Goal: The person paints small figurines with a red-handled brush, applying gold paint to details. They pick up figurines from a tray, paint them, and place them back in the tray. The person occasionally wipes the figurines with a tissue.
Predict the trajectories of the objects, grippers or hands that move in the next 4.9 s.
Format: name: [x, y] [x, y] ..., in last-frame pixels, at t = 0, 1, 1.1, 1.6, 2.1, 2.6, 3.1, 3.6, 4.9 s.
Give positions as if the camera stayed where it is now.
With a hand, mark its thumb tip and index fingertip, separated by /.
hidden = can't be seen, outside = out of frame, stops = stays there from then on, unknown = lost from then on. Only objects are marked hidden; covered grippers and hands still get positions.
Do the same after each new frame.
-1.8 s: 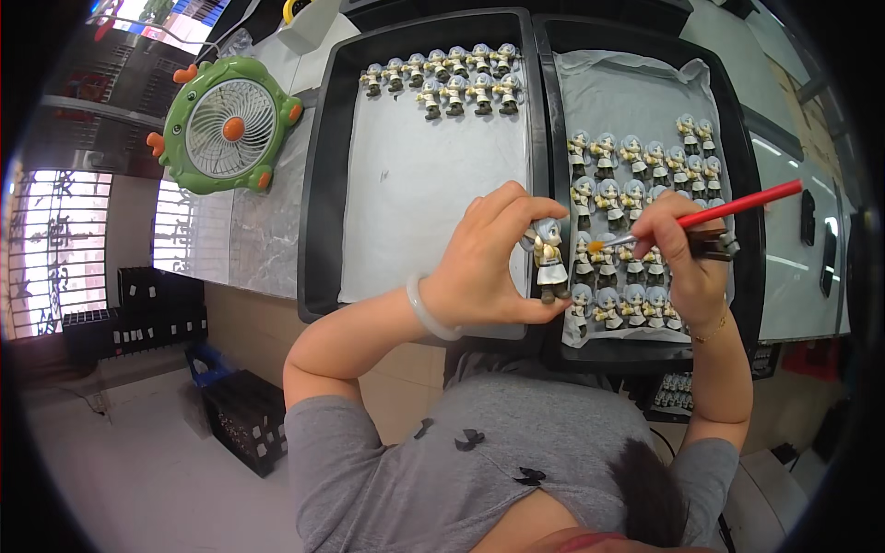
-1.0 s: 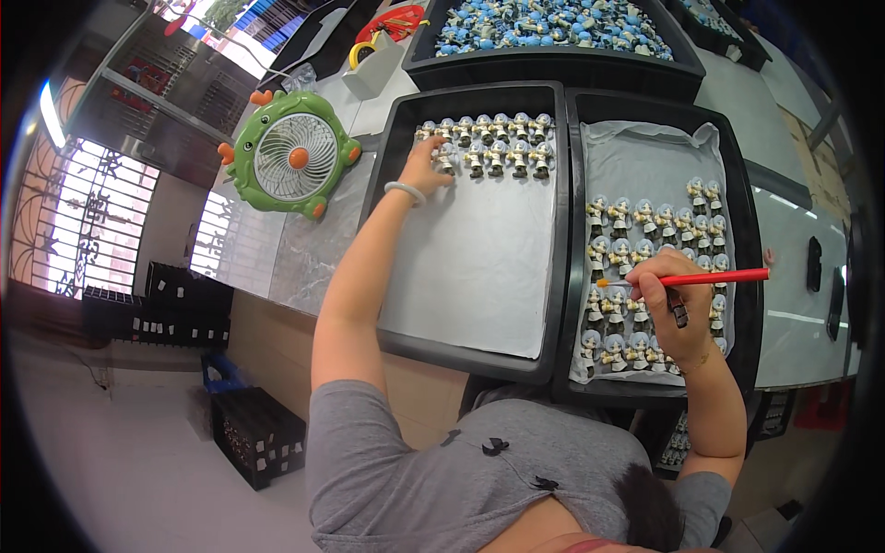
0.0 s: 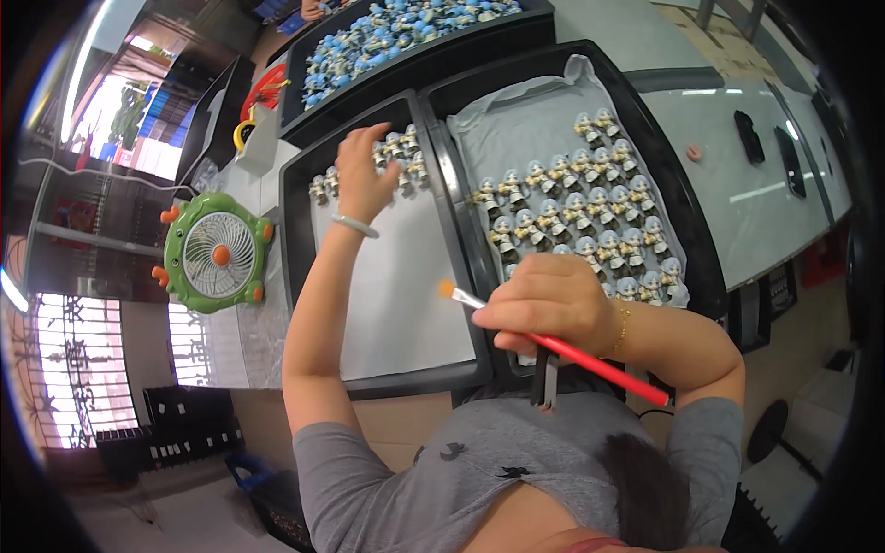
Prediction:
red-handled paintbrush: [556, 346] [608, 225] [602, 218] [591, 216] [588, 229] [560, 264] [598, 199] [575, 237] [551, 312]
black utility knife: [545, 379] [620, 250] [630, 241] [621, 238] [615, 251] [585, 285] [609, 224] [578, 265] [529, 330]
white-robed figurine: [588, 130] [438, 219] [429, 263] [411, 291] [446, 304] [453, 298] [344, 202] [328, 218] hidden
left hand: [390, 159]/[389, 130] [423, 214]/[449, 184] [419, 291]/[453, 225] [435, 332]/[432, 239] [475, 332]/[454, 258] [481, 324]/[463, 261] [382, 212]/[356, 173] [340, 232]/[322, 203] [554, 141]/[568, 118]
right hand: [493, 340]/[487, 321] [555, 218]/[541, 211] [562, 211]/[542, 205] [561, 216]/[544, 212] [553, 232]/[539, 233] [509, 279]/[518, 280] [547, 207]/[548, 216] [518, 250]/[528, 251] [498, 284]/[507, 267]

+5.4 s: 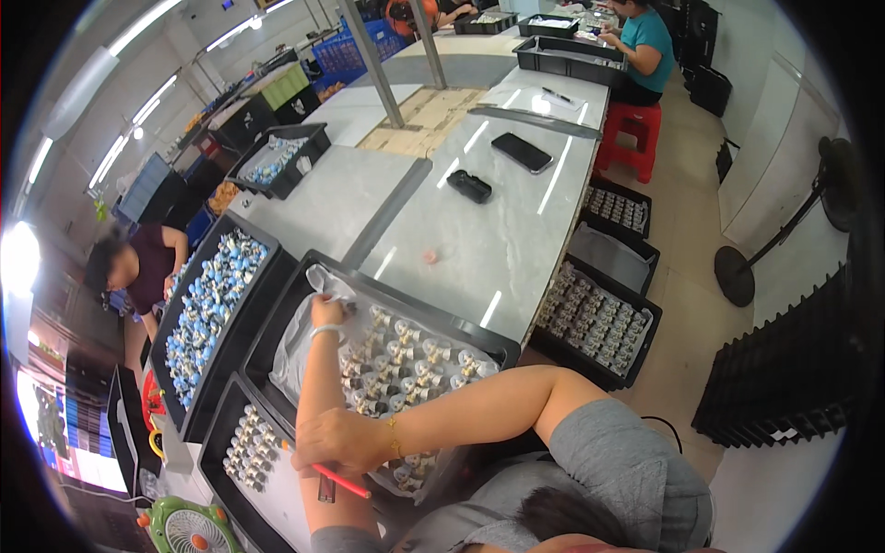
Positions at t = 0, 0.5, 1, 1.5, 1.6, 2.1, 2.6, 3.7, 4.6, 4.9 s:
red-handled paintbrush: [326, 471] [333, 448] [318, 424] [321, 426] [321, 425] [322, 426] [323, 429] [323, 433] [322, 437] [322, 449]
black utility knife: [326, 488] [332, 467] [330, 425] [332, 427] [332, 427] [334, 429] [335, 432] [334, 436] [331, 440] [331, 455]
white-robed figurine: [340, 306] [291, 471] [309, 495] [314, 500] [317, 500] [328, 503] [337, 499] [333, 495] [339, 498] [340, 502]
left hand: [336, 298]/[327, 293] [283, 473]/[281, 448] [353, 505]/[295, 469] [357, 513]/[301, 479] [356, 511]/[304, 480] [364, 511]/[313, 483] [363, 507]/[323, 473] [363, 516]/[325, 467] [369, 510]/[324, 472] [368, 505]/[314, 477]
right hand: [312, 476]/[309, 469] [309, 470]/[308, 469] [311, 431]/[319, 440] [315, 433]/[323, 438] [315, 434]/[324, 439] [316, 436]/[327, 440] [318, 439]/[328, 441] [318, 441]/[327, 444] [318, 448]/[330, 448] [320, 462]/[334, 458]

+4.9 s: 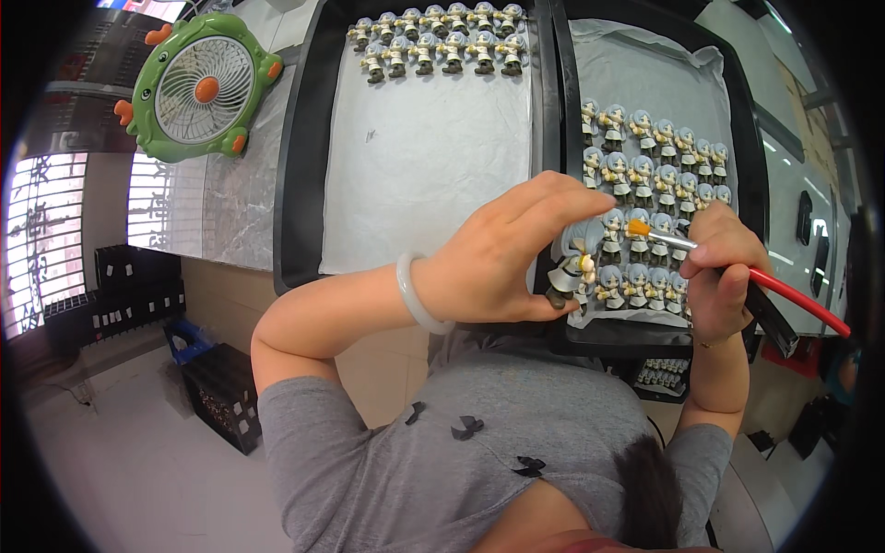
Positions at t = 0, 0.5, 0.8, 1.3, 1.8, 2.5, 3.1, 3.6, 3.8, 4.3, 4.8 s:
red-handled paintbrush: [747, 271] [742, 268] [737, 266] [769, 249] [745, 272] [729, 312] stops
black utility knife: [770, 319] [766, 316] [766, 314] [783, 291] [738, 306] [711, 351] [713, 354] [712, 351] [709, 353] stops
white-robed figurine: [573, 265] [569, 268] [575, 263] [538, 159] [352, 59] stops
left hand: [565, 290]/[611, 209] [562, 281]/[603, 222] [566, 299]/[592, 209] [555, 203]/[541, 130] [351, 76]/[355, 36] [348, 86]/[359, 48] [350, 93]/[358, 50] [375, 89]/[377, 44] [367, 87]/[371, 37] [346, 89]/[351, 50] [350, 91]/[351, 49]
right hand: [741, 287]/[691, 257] [738, 283]/[688, 255] [737, 282]/[688, 251] [750, 247]/[707, 246] [702, 259]/[674, 259] [666, 300]/[661, 293] [667, 300]/[660, 291] [665, 299]/[659, 290] [661, 298]/[657, 289] stops

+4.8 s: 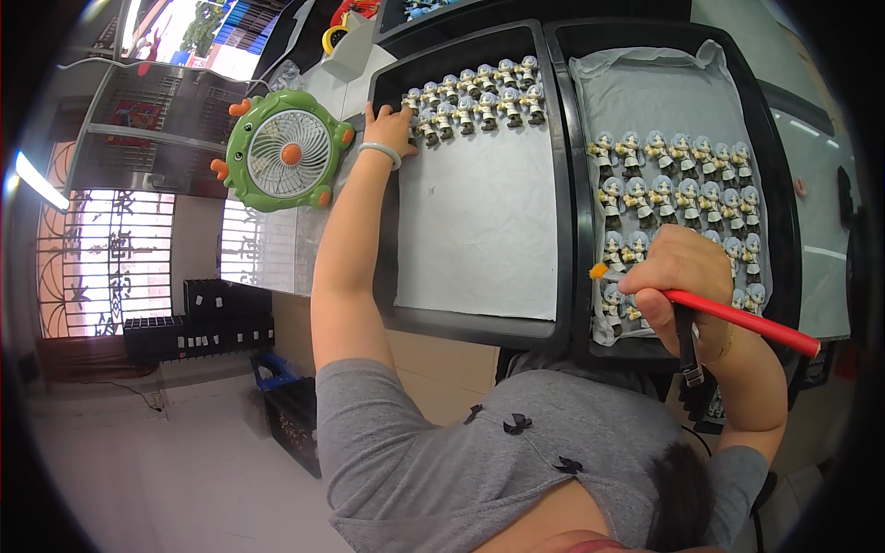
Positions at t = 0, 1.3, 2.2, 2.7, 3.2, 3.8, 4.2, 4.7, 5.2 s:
red-handled paintbrush: [707, 306] [631, 298] [762, 341] [784, 373] [814, 288] [785, 249] [795, 230] [790, 210] [769, 198]
black utility knife: [687, 347] [608, 323] [722, 362] [766, 378] [810, 294] [798, 254] [788, 231] [783, 215] [759, 196]
left hand: [414, 152]/[408, 115] [438, 159]/[437, 122] [402, 467]/[420, 476] [392, 514]/[409, 511] [585, 330]/[581, 322] [599, 315]/[598, 305] [594, 361]/[612, 341] [584, 434]/[614, 420] [552, 354]/[565, 336]
right hand: [627, 299]/[636, 289] [593, 290]/[607, 284] [729, 316]/[723, 298] [757, 351]/[749, 331] [800, 252]/[793, 236] [777, 226]/[771, 217] [783, 200]/[780, 194] [776, 197]/[777, 186] [758, 192]/[764, 180]

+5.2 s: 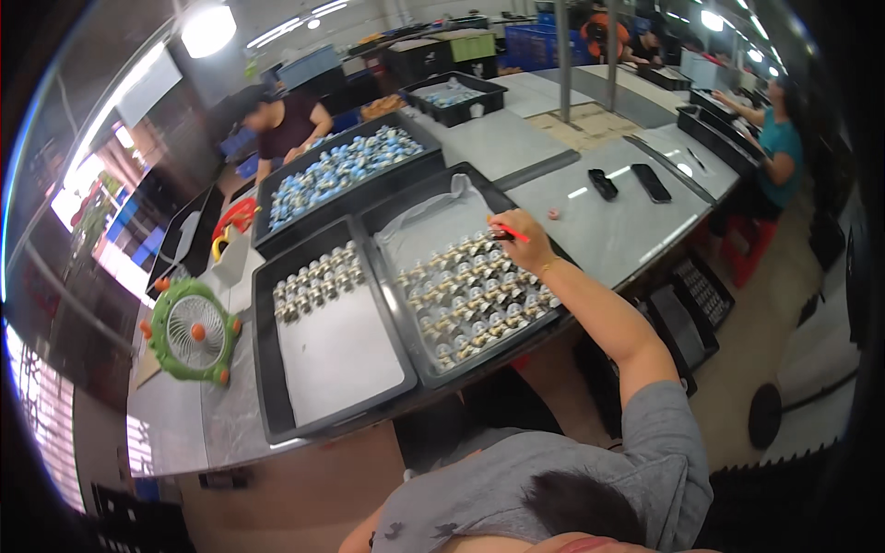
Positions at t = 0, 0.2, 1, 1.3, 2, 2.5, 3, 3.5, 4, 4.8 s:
red-handled paintbrush: [509, 231] [509, 233] [518, 241] [514, 239] [525, 247] [551, 224] [549, 226] [556, 222] [452, 211] [448, 239]
black utility knife: [502, 235] [503, 239] [512, 245] [504, 246] [532, 256] [557, 233] [557, 236] [561, 228] [466, 206] [463, 235]
white-robed figurine: [405, 276] [405, 276] [405, 276] [405, 276] [405, 276] [405, 276] [409, 283] [396, 285] [376, 289] [385, 308]
left hand: [443, 442]/[449, 429] [427, 437]/[432, 427] [391, 413]/[399, 408] [381, 418]/[389, 413] [398, 464]/[408, 460] [414, 255]/[415, 247] [408, 285]/[406, 278] [410, 244]/[411, 230] [373, 299]/[378, 270] [398, 334]/[378, 284]
right hand: [501, 234]/[497, 224] [500, 238]/[497, 227] [507, 232]/[505, 223] [507, 230]/[504, 221] [505, 245]/[499, 244] [531, 217]/[522, 216] [528, 221]/[520, 219] [535, 219]/[526, 216] [438, 216]/[428, 227] [433, 244]/[430, 263]

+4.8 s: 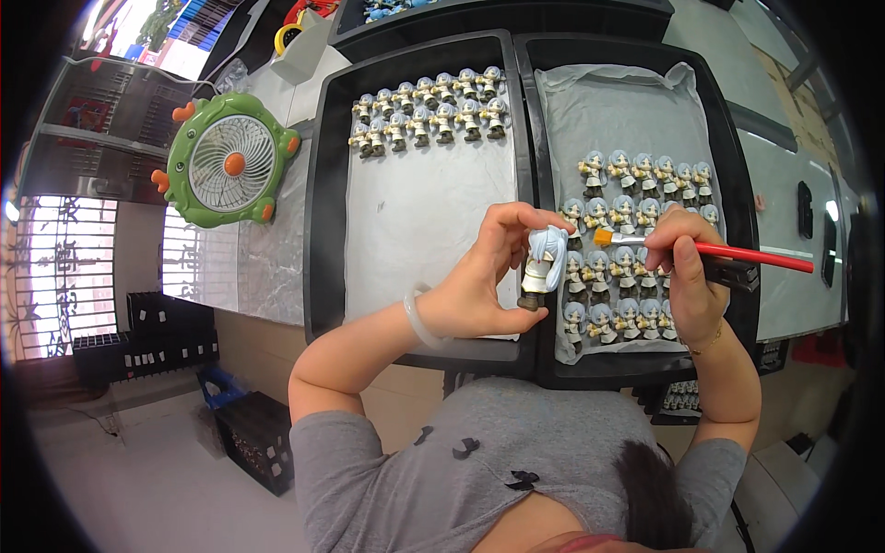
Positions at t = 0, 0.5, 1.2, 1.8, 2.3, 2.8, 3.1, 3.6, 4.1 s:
red-handled paintbrush: [705, 249] [702, 256] [660, 298] [709, 254] [692, 248] [693, 265] [695, 264] [691, 272] [734, 255]
black utility knife: [730, 274] [726, 280] [652, 336] [706, 287] [672, 284] [684, 297] [685, 298] [676, 307] [730, 294]
white-robed figurine: [541, 267] [542, 285] [545, 279] [346, 166] [358, 185] [362, 174] stops
left hand: [540, 312]/[547, 223] [540, 310]/[555, 236] [543, 314]/[552, 245] [357, 191]/[344, 149] [353, 202]/[355, 162] [353, 152]/[350, 124] [360, 156]/[360, 126] [355, 182]/[360, 147] [347, 193]/[351, 157]
right hand: [682, 242]/[650, 249] [678, 249]/[648, 251] [607, 297]/[611, 299] [658, 248]/[649, 253] [638, 249]/[633, 254] [638, 256]/[637, 263] [638, 257]/[639, 261] [631, 262]/[635, 265] [683, 240]/[674, 245]

